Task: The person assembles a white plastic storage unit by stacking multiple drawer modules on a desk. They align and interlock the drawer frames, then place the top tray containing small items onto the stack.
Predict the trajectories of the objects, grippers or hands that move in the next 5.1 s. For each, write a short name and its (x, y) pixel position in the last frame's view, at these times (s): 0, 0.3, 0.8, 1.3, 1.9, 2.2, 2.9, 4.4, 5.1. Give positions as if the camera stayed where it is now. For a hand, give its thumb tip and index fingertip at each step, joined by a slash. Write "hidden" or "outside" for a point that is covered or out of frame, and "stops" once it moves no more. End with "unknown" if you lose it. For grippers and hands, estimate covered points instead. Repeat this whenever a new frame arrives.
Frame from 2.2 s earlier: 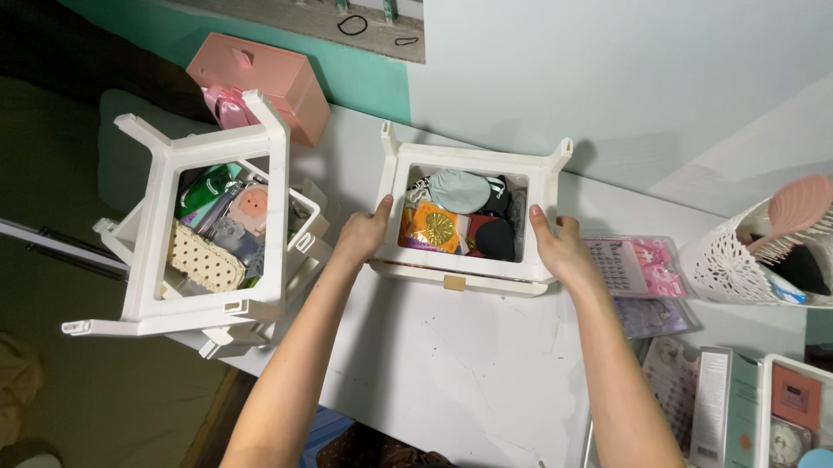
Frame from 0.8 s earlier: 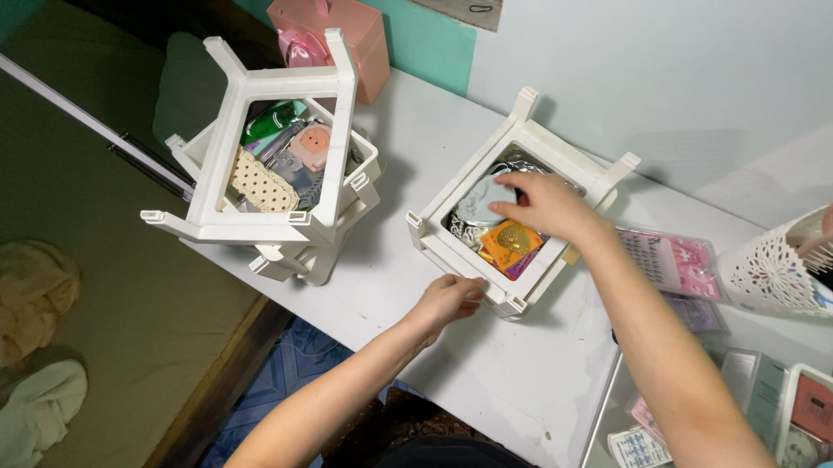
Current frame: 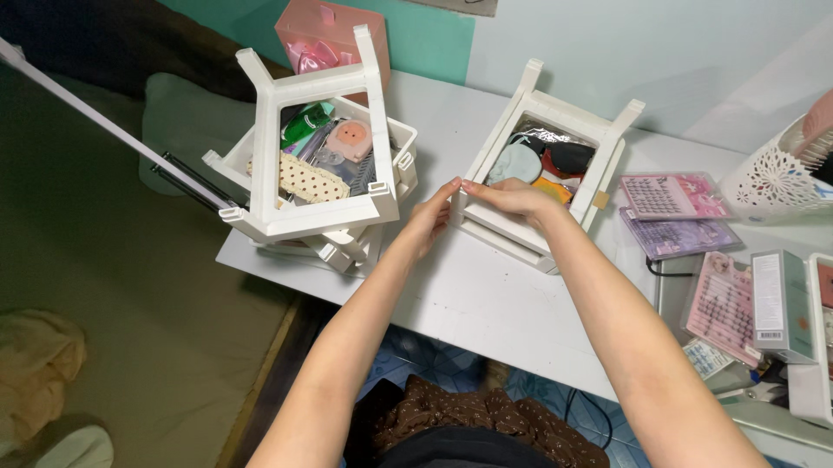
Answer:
white plastic stacked storage unit: (540, 175) (548, 176) (545, 176) (558, 206) (544, 208) (545, 203) (521, 171) (539, 161) (540, 159)
white drawer with face masks and orange packet: (543, 169) (548, 170) (544, 172) (559, 200) (545, 204) (546, 201) (521, 165) (537, 154) (537, 154)
left hand: (452, 184)/(455, 206) (455, 188)/(456, 210) (451, 190)/(454, 205) (493, 223)/(486, 254) (507, 134)/(492, 119) (509, 121)/(505, 125) (435, 163)/(417, 173) (454, 183)/(451, 194) (473, 175)/(464, 202)
right hand: (464, 187)/(481, 206) (469, 188)/(480, 206) (465, 192)/(480, 206) (514, 261)/(518, 242) (633, 261)/(637, 270) (603, 247)/(620, 250) (600, 103)/(591, 127) (469, 186)/(489, 195) (473, 190)/(478, 194)

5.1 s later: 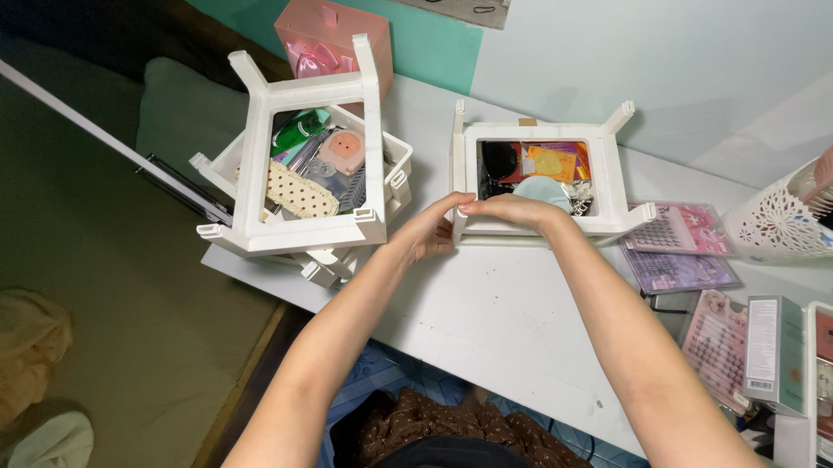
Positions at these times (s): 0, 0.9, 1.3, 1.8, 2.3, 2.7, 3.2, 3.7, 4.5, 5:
white plastic stacked storage unit: (538, 182) (538, 182) (537, 179) (534, 190) (531, 198) (521, 206) (527, 206) (505, 209) stops
white drawer with face masks and orange packet: (535, 177) (536, 173) (531, 175) (525, 186) (521, 194) (516, 203) (521, 202) (498, 209) (505, 211) (508, 210)
left hand: (467, 195)/(457, 218) (468, 200)/(462, 214) (462, 187)/(450, 201) (487, 172)/(443, 179) (451, 161)/(447, 138) (479, 149)/(481, 127) (477, 214)/(449, 204) (459, 191)/(449, 169) (456, 189)/(452, 163) (455, 189)/(443, 173)
right hand: (466, 210)/(472, 211) (496, 200)/(501, 194) (630, 155)/(636, 144) (590, 168)/(593, 181) (593, 224)/(581, 231) (553, 276)/(541, 277) (605, 178)/(591, 174) (571, 219)/(569, 223) (573, 222)/(568, 228) (578, 222)/(572, 227)

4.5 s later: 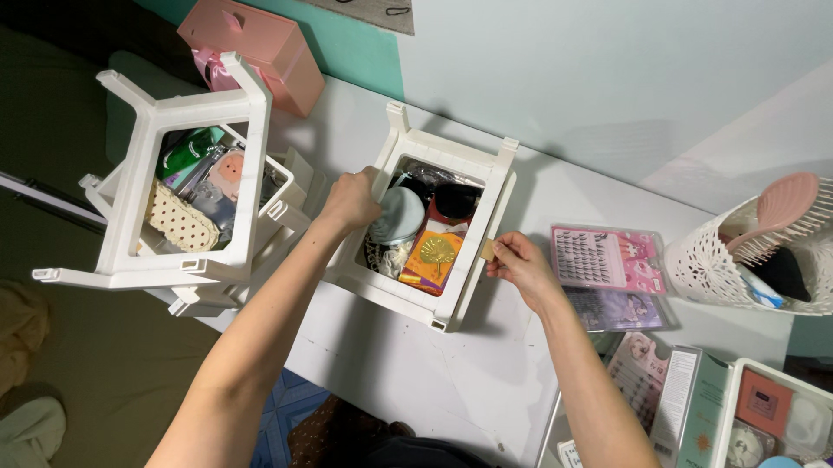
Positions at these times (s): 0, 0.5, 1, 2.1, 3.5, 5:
white drawer with face masks and orange packet: (426, 229) (429, 228) (424, 231) (444, 234) (432, 226) (416, 219)
left hand: (372, 206)/(372, 177) (373, 204)/(366, 186) (440, 273)/(457, 239) (421, 209)/(423, 165) (384, 205)/(372, 195) (347, 249)/(352, 240)
right hand: (496, 244)/(491, 249) (500, 243)/(495, 248) (495, 248)/(491, 253) (505, 245)/(499, 249) (503, 236)/(496, 240) (371, 245)/(375, 236)

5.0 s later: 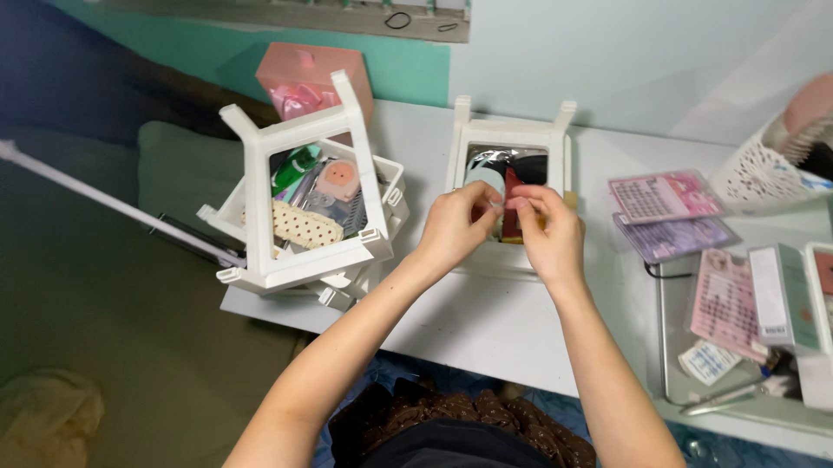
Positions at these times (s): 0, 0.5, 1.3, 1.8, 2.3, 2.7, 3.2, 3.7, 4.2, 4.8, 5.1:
white drawer with cosmetics and blue disc: (821, 299) (821, 299) outside outside outside outside (725, 244) (542, 175) (545, 177) (536, 184) (562, 182)
left hand: (498, 208)/(496, 203) (708, 286)/(698, 273) (812, 368)/(793, 367) (819, 378)/(804, 375) outside outside (666, 314)/(642, 325) (486, 225)/(464, 234) (486, 217)/(468, 224) (478, 219)/(463, 227) (496, 214)/(483, 221)
right hand: (521, 198)/(517, 194) (751, 277)/(759, 271) outside outside outside outside outside (613, 208)/(613, 185) (609, 212)/(614, 190) (597, 219)/(598, 199) (623, 221)/(623, 206)

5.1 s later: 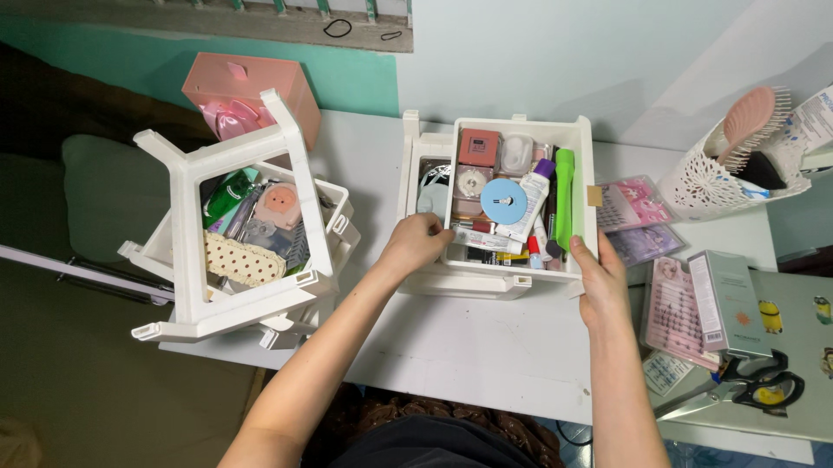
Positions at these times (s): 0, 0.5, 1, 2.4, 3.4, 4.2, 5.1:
white plastic stacked storage unit: (449, 266) (449, 266) (449, 266) (470, 277) stops
white drawer with cosmetics and blue disc: (514, 199) (497, 202) (480, 201) (476, 200) (471, 196) stops
white plastic four-legged frame: (247, 227) (247, 227) (247, 227) (247, 227) (247, 227) (259, 221) (347, 151)
left hand: (450, 235)/(438, 241) (433, 243)/(422, 247) (418, 238)/(406, 247) (422, 214)/(434, 221) (404, 265)/(398, 253) (201, 240)/(187, 234) (279, 149)/(277, 161)
right hand: (574, 237)/(574, 221) (557, 238)/(559, 216) (540, 235)/(544, 217) (576, 220)/(535, 209) (424, 201)/(420, 214) (306, 212)/(325, 214) (406, 158)/(425, 156)

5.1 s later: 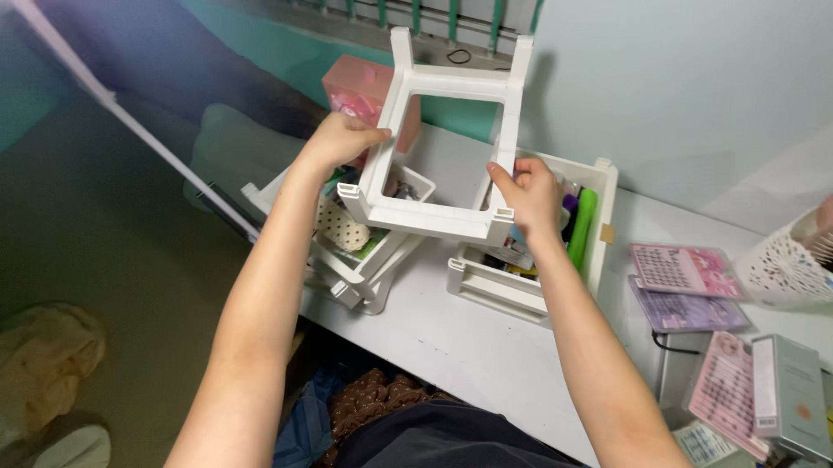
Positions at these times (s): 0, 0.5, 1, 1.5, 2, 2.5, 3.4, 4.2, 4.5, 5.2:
white plastic four-legged frame: (442, 149) (550, 173) (561, 177) (539, 201) (533, 213) (536, 212) (541, 209) (594, 106) (565, 147) (530, 207)
left hand: (388, 134)/(381, 145) (491, 143)/(486, 150) (486, 154)/(487, 160) (462, 180)/(468, 188) (473, 172)/(468, 193) (490, 174)/(471, 196) (488, 180)/(476, 202) (496, 95)/(507, 108) (489, 130)/(497, 130) (469, 189)/(475, 192)
right hand: (491, 168)/(508, 172) (599, 207)/(610, 211) (618, 198)/(622, 201) (590, 224)/(599, 225) (582, 235)/(592, 248) (594, 222)/(601, 239) (599, 219)/(605, 244) (674, 136)/(658, 150) (637, 163)/(624, 193) (598, 218)/(598, 238)

